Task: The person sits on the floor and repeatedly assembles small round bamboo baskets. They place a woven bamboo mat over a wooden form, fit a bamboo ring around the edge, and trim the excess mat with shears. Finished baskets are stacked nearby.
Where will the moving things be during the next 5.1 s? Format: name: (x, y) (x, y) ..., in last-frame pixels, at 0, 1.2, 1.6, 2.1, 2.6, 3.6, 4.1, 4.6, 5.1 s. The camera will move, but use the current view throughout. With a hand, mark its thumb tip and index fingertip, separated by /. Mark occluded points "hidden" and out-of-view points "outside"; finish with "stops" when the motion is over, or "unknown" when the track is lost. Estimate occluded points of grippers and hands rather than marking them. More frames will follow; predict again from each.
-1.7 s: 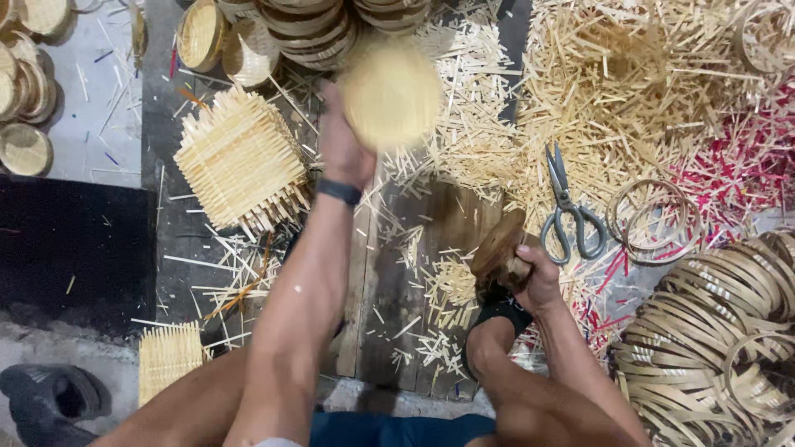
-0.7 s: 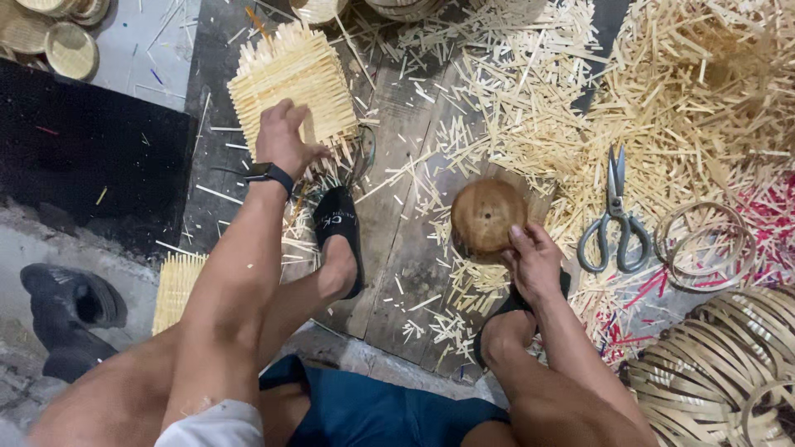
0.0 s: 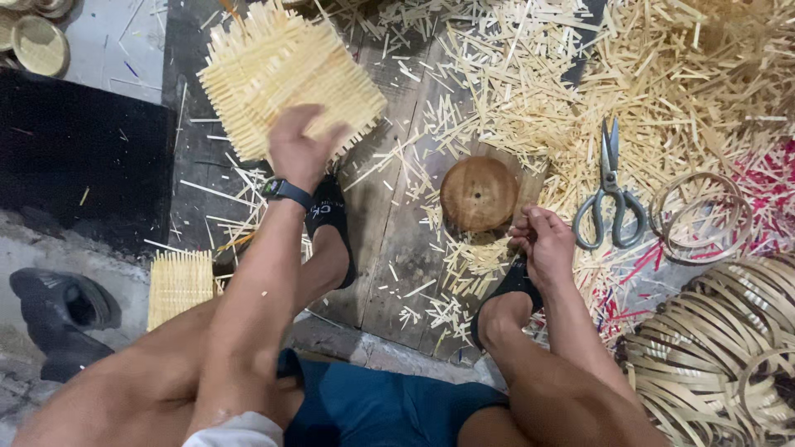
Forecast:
woven bamboo mat: (311, 93) (493, 207) (496, 210) (495, 209) (499, 198) (480, 189) stops
bamboo ring: (702, 214) (702, 214) (702, 214) (702, 214) (702, 214) (702, 214) (716, 214) (631, 290) (531, 364)
left hand: (331, 129)/(317, 114) (494, 172)/(502, 156) (474, 213)/(483, 156) (475, 210)/(480, 169) (467, 199)/(440, 170) (435, 188)/(421, 172) (447, 166)/(420, 133) (590, 228)/(588, 216) (505, 196)/(493, 268)
right hand: (536, 212)/(527, 212) (511, 210)/(556, 156) (503, 213)/(523, 166) (501, 211)/(518, 170) (527, 214)/(564, 200) (514, 197)/(526, 189) (696, 209)/(702, 213) (671, 266)/(674, 247) (516, 294)/(520, 295)

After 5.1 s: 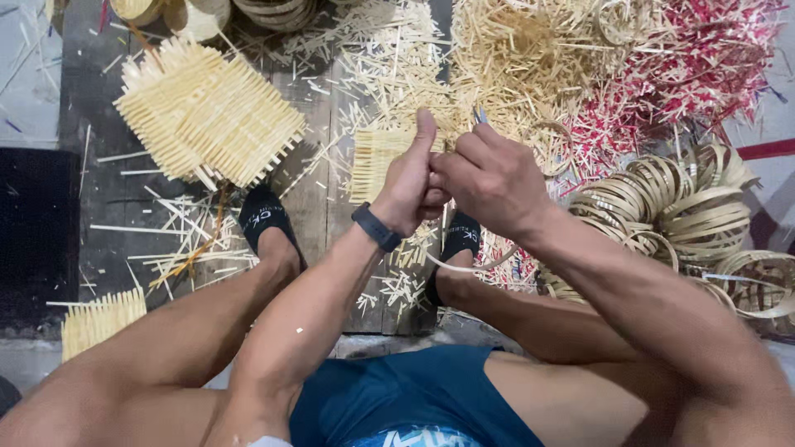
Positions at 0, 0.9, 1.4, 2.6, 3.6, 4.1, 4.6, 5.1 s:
gray metal shears: (481, 119) (481, 119) (481, 119) (481, 119) (481, 119) (481, 119) (481, 119) (496, 160)
woven bamboo mat: (388, 166) (388, 166) (388, 166) (388, 166) (406, 168) (403, 168) (409, 170) (418, 160)
bamboo ring: (470, 223) (419, 182) (405, 176) (400, 172) (404, 171) (403, 169) (409, 170) (418, 160)
left hand: (419, 111)/(425, 171) (398, 127)/(391, 146) (373, 152)/(371, 148) (368, 163)/(363, 159) (405, 134)/(402, 137) (411, 145)/(403, 132) (400, 202)/(401, 190) (429, 187)/(434, 149)
right hand: (445, 172)/(447, 168) (446, 135)/(460, 164) (435, 163)/(440, 161) (430, 168)/(435, 163) (403, 191)/(403, 205) (456, 141)/(458, 148) (518, 188)/(528, 179) (493, 198)/(500, 186)

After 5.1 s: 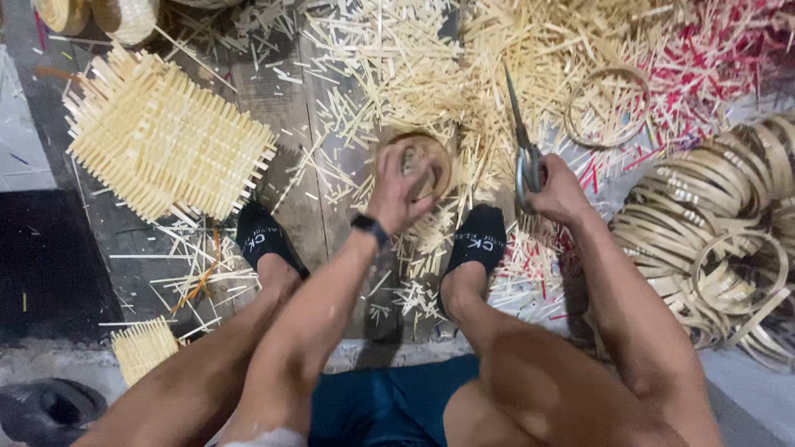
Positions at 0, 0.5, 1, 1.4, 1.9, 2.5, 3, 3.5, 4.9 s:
round wooden form: (417, 165) (418, 165) (414, 165) (410, 165) (416, 165) (411, 164) (418, 165) (421, 168) (431, 185)
gray metal shears: (524, 149) (485, 166) (495, 158) (485, 156) (473, 147) (487, 150) (477, 151) (475, 147) (527, 118)
woven bamboo mat: (417, 165) (418, 162) (414, 162) (410, 163) (416, 163) (411, 161) (418, 162) (421, 168) (431, 185)
bamboo ring: (417, 165) (418, 165) (414, 165) (410, 165) (416, 165) (411, 164) (418, 165) (421, 168) (431, 184)
left hand: (434, 197)/(433, 156) (431, 183)/(400, 144) (415, 190)/(411, 142) (437, 187)/(399, 145) (428, 194)/(437, 152) (424, 188)/(406, 144) (422, 182)/(437, 152) (421, 201)/(439, 173) (415, 159)/(407, 152)
right hand: (523, 191)/(535, 170) (495, 187)/(520, 168) (506, 172)/(529, 158) (498, 174)/(520, 154) (496, 167)/(516, 145) (496, 171)/(523, 153) (492, 172)/(522, 154) (496, 164)/(519, 148) (458, 169)/(463, 164)

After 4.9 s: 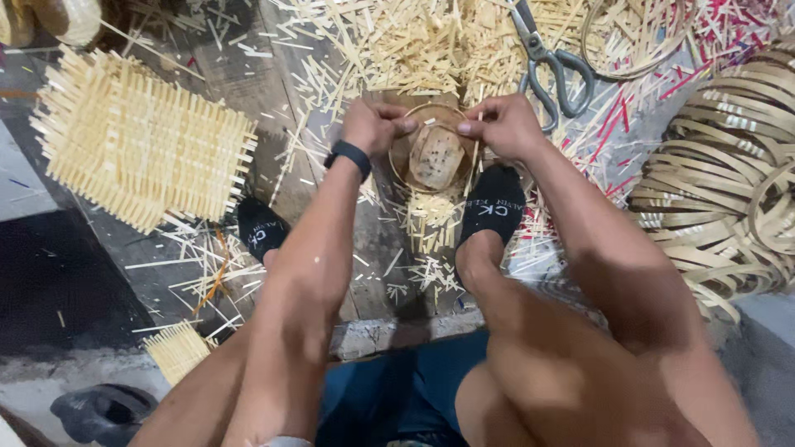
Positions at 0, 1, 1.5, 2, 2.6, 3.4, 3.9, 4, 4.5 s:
round wooden form: (434, 150) (427, 140) (450, 165) (471, 159) (409, 151) (406, 142) (406, 142) (406, 142) hidden
woven bamboo mat: (434, 150) (427, 142) (443, 149) outside hidden hidden hidden hidden hidden
bamboo ring: (434, 149) (427, 142) (443, 149) outside hidden hidden hidden hidden hidden
woven bamboo mat: (183, 151) (183, 151) (183, 151) (183, 151) (183, 151) (209, 128) (193, 110) (153, 117) (430, 143)
woven bamboo mat: hidden hidden hidden hidden hidden hidden (262, 121) (246, 87) (321, 69)
left hand: (412, 124)/(402, 117) (398, 157)/(404, 151) (426, 157)/(427, 137) outside (347, 147)/(325, 120) (260, 170)/(235, 148) (197, 156)/(198, 157) (185, 157)/(183, 153) (408, 217)/(403, 191)
right hand: (461, 128)/(466, 121) (465, 154)/(465, 165) (442, 175)/(449, 154) (496, 157)/(477, 143) (432, 151)/(430, 137) (452, 148)/(445, 151) (458, 149)/(450, 155) (458, 147)/(450, 152) (448, 150)/(457, 132)

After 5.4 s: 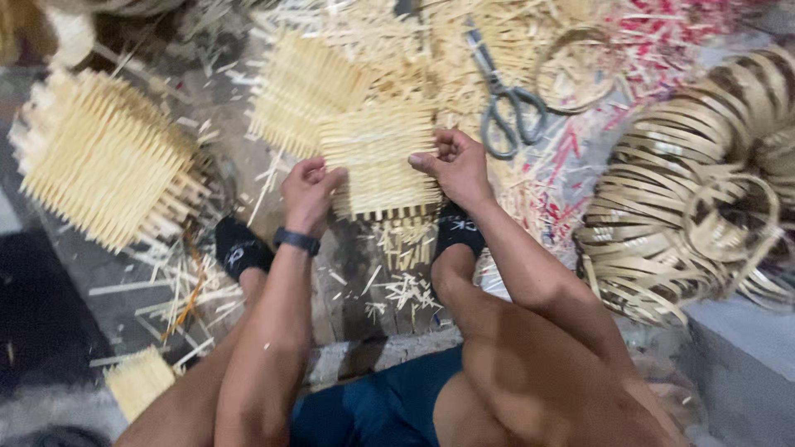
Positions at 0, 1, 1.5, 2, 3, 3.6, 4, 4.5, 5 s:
bamboo ring: (576, 70) (550, 154) (460, 273) (357, 168) (383, 162) (384, 159) (385, 161) (386, 162) (391, 164)
left hand: (342, 172)/(326, 161) (470, 222)/(475, 202) (327, 192)/(389, 244) (243, 170)/(271, 182) (339, 164)/(333, 153) (340, 156)/(333, 153) (333, 157)/(338, 151) (339, 154)/(336, 147) (382, 119)/(383, 118)
right hand: (418, 158)/(432, 142) (557, 170)/(539, 147) (379, 260)/(368, 254) (394, 146)/(378, 167) (419, 150)/(424, 142) (421, 151)/(427, 145) (421, 154)/(425, 146) (424, 152)/(429, 143) (381, 196)/(385, 213)

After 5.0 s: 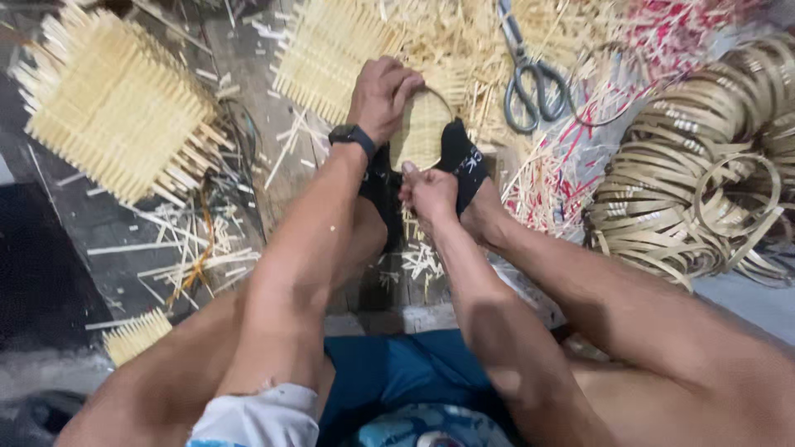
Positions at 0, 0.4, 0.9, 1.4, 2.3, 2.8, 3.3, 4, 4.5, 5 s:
round wooden form: hidden hidden hidden (416, 133) (422, 119) (434, 117) (433, 117) (428, 116) (432, 121) (419, 114)
gray metal shears: (520, 62) (520, 62) (520, 62) (520, 62) (574, 29) (516, 119) (498, 99) (504, 96) (488, 95) (497, 96)
woven bamboo mat: (420, 122) (418, 123) (418, 126) (416, 133) (422, 117) (434, 114) (433, 115) (428, 114) (432, 118) (419, 114)
bamboo ring: (417, 129) (418, 127) (418, 128) (416, 133) (422, 119) (434, 117) (433, 117) (428, 116) (432, 121) (419, 114)
left hand: (418, 78)/(418, 77) (424, 73)/(410, 82) (428, 68)/(416, 81) (418, 183)/(422, 172) (442, 142)/(404, 97) (446, 151)/(447, 104) (438, 152)/(452, 101) (433, 138)/(415, 91) (417, 143)/(443, 96) (440, 146)/(444, 111)
right hand: (405, 162)/(406, 180) (446, 135)/(445, 155) (461, 82)/(468, 100) (543, 124)/(552, 112) (555, 56)/(571, 60) (515, 148)/(541, 122) (513, 122)/(538, 104) (513, 121)/(534, 100) stops

